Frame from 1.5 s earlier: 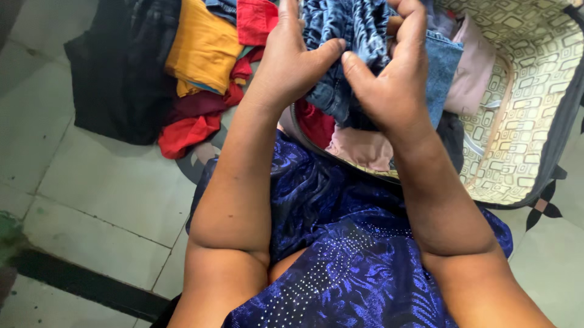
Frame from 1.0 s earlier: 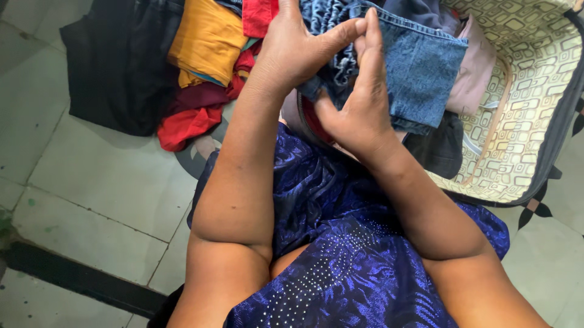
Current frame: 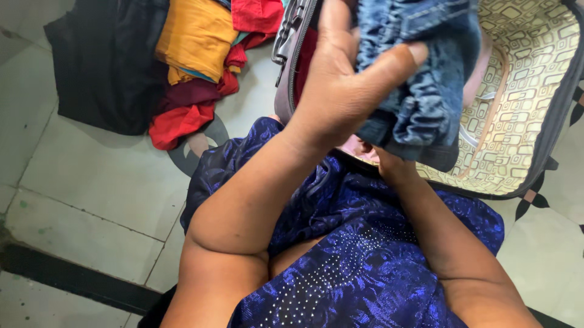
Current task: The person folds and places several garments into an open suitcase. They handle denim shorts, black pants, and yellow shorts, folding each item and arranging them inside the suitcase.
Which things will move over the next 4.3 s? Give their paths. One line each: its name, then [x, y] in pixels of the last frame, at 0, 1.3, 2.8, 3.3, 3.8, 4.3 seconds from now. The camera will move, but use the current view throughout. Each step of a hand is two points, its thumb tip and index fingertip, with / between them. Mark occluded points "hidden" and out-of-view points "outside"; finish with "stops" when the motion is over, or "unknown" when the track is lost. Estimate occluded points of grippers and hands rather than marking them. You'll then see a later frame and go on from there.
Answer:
blue denim shorts: [420, 77] [376, 65] [376, 59] [415, 66] [427, 82] [411, 77]
left hand: [414, 59]/outside [337, 40]/outside [327, 28]/outside [404, 45]/outside [427, 112]/[439, 63] [412, 115]/[424, 73]
right hand: [373, 128]/[385, 105] [412, 79]/[434, 44] [368, 107]/[363, 75] [459, 80]/[403, 72] [492, 72]/[457, 65] [429, 86]/[438, 72]

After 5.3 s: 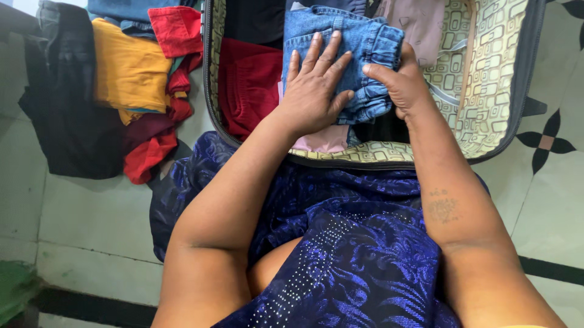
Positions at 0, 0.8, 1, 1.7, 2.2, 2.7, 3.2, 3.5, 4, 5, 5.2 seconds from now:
blue denim shorts: [347, 64] [337, 51] [337, 46] [352, 46] [414, 78] [405, 88] [400, 90] [392, 89] [389, 85] stops
left hand: [352, 96]/[350, 51] [312, 44]/[290, 33] [325, 60]/[274, 47] [324, 51]/[304, 22] [406, 79]/[355, 31] [394, 98]/[380, 58] [392, 118]/[397, 66] [376, 129]/[381, 56] [373, 132]/[378, 58] [363, 77]/[349, 30] [362, 76]/[348, 30]
right hand: [367, 69]/[379, 44] [368, 61]/[365, 50] [365, 56]/[367, 42] [468, 25]/[418, 2] [434, 85]/[455, 51] [414, 105]/[448, 63] [403, 130]/[421, 71] [394, 134]/[412, 69] [382, 129]/[411, 66] [383, 135]/[379, 60] [385, 133]/[380, 58]

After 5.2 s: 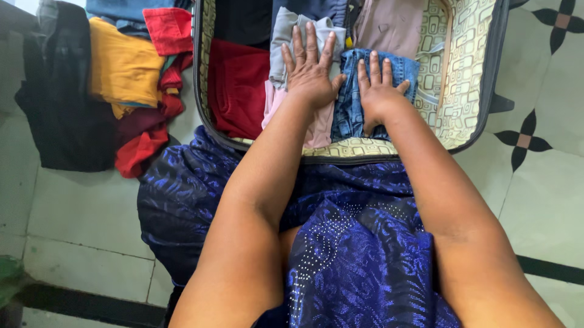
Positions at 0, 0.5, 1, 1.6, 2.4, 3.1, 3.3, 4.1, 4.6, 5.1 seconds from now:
black pants: [62, 100] [62, 100] [62, 100] [62, 100] outside [50, 146] [65, 139] [41, 147] [49, 124] [36, 111]
left hand: [345, 77]/[332, 30] [328, 89]/[324, 58] [210, 99]/[185, 59] [71, 117]/outside [28, 131]/outside [36, 150]/[10, 170] [56, 152]/[50, 157] [13, 174]/[14, 173] [102, 114]/[56, 93] [23, 93]/outside
right hand: [367, 134]/[363, 60] [352, 118]/[353, 53] [198, 110]/[160, 67] [103, 166]/[34, 136] [63, 132]/[80, 100] [114, 65]/[107, 72] [111, 72]/[103, 76] [104, 78]/[98, 79] [117, 71]/[109, 75] [96, 59]/[81, 66]

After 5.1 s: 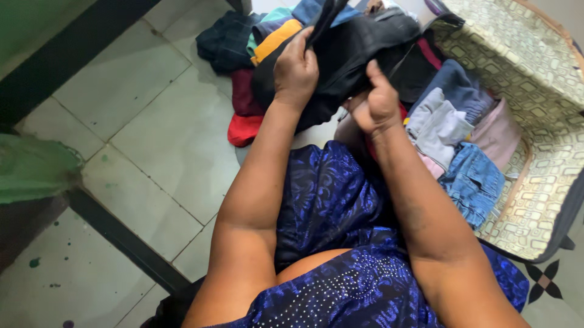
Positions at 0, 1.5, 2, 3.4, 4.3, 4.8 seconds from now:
black pants: [342, 64] [437, 127] [442, 125] [432, 115] [474, 157] [502, 158]
left hand: [309, 48]/[311, 27] [345, 40]/[339, 30] [354, 50]/[353, 50] [362, 19]/[358, 17] [491, 155]/[492, 117] [484, 125]/[457, 100]
right hand: [372, 60]/[347, 56] [465, 165]/[507, 149] [444, 169]/[465, 148] [420, 175]/[446, 148] [513, 173]/[470, 160] [461, 142]/[473, 118]

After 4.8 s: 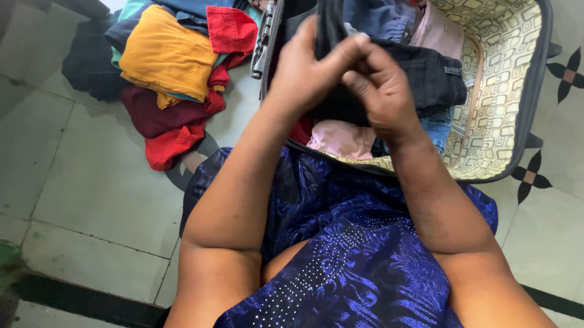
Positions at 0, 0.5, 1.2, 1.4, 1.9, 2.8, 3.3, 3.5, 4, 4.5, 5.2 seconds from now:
black pants: [392, 73] [375, 74] [368, 55] [371, 70] [300, 60] [375, 68] [356, 71] [357, 67] [355, 49] [307, 61] [352, 52]
left hand: [360, 42]/[333, 19] [304, 8]/[339, 41] [293, 21]/[307, 28] [298, 21]/[313, 25] [150, 24]/[145, 13] [345, 54]/[327, 32] [296, 74]/[298, 69] [283, 34]/[283, 27] [366, 76]/[342, 54] [235, 13]/[231, 14] [358, 75]/[344, 46]
right hand: [346, 72]/[349, 36] [305, 68]/[333, 18] [418, 29]/[404, 9] [329, 60]/[334, 22] [352, 31]/[341, 2] [380, 37]/[342, 39] [388, 55]/[362, 53] [402, 44]/[371, 42] [396, 15]/[354, 27] [404, 24]/[326, 9] [331, 49]/[314, 39]

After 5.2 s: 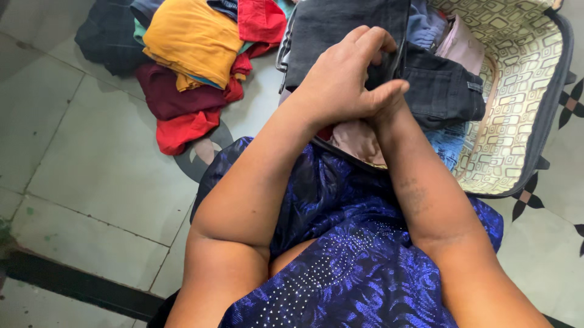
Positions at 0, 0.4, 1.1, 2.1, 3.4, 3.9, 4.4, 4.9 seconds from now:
black pants: [388, 59] [393, 74] [396, 85] [362, 58] [384, 48] [382, 113] [386, 118] [382, 111]
left hand: [396, 82]/[385, 52] [342, 66]/[346, 54] [365, 87]/[368, 74] [329, 15]/[337, 14] [330, 16]/outside [381, 92]/[355, 75] [380, 93]/[350, 64] [363, 93]/[344, 62]
right hand: [364, 54]/[347, 42] [405, 45]/[353, 44] [483, 95]/[479, 108] [359, 66]/[399, 29] [410, 60]/[447, 12] [436, 92]/[409, 90] [421, 108]/[411, 101] [411, 109]/[401, 103]

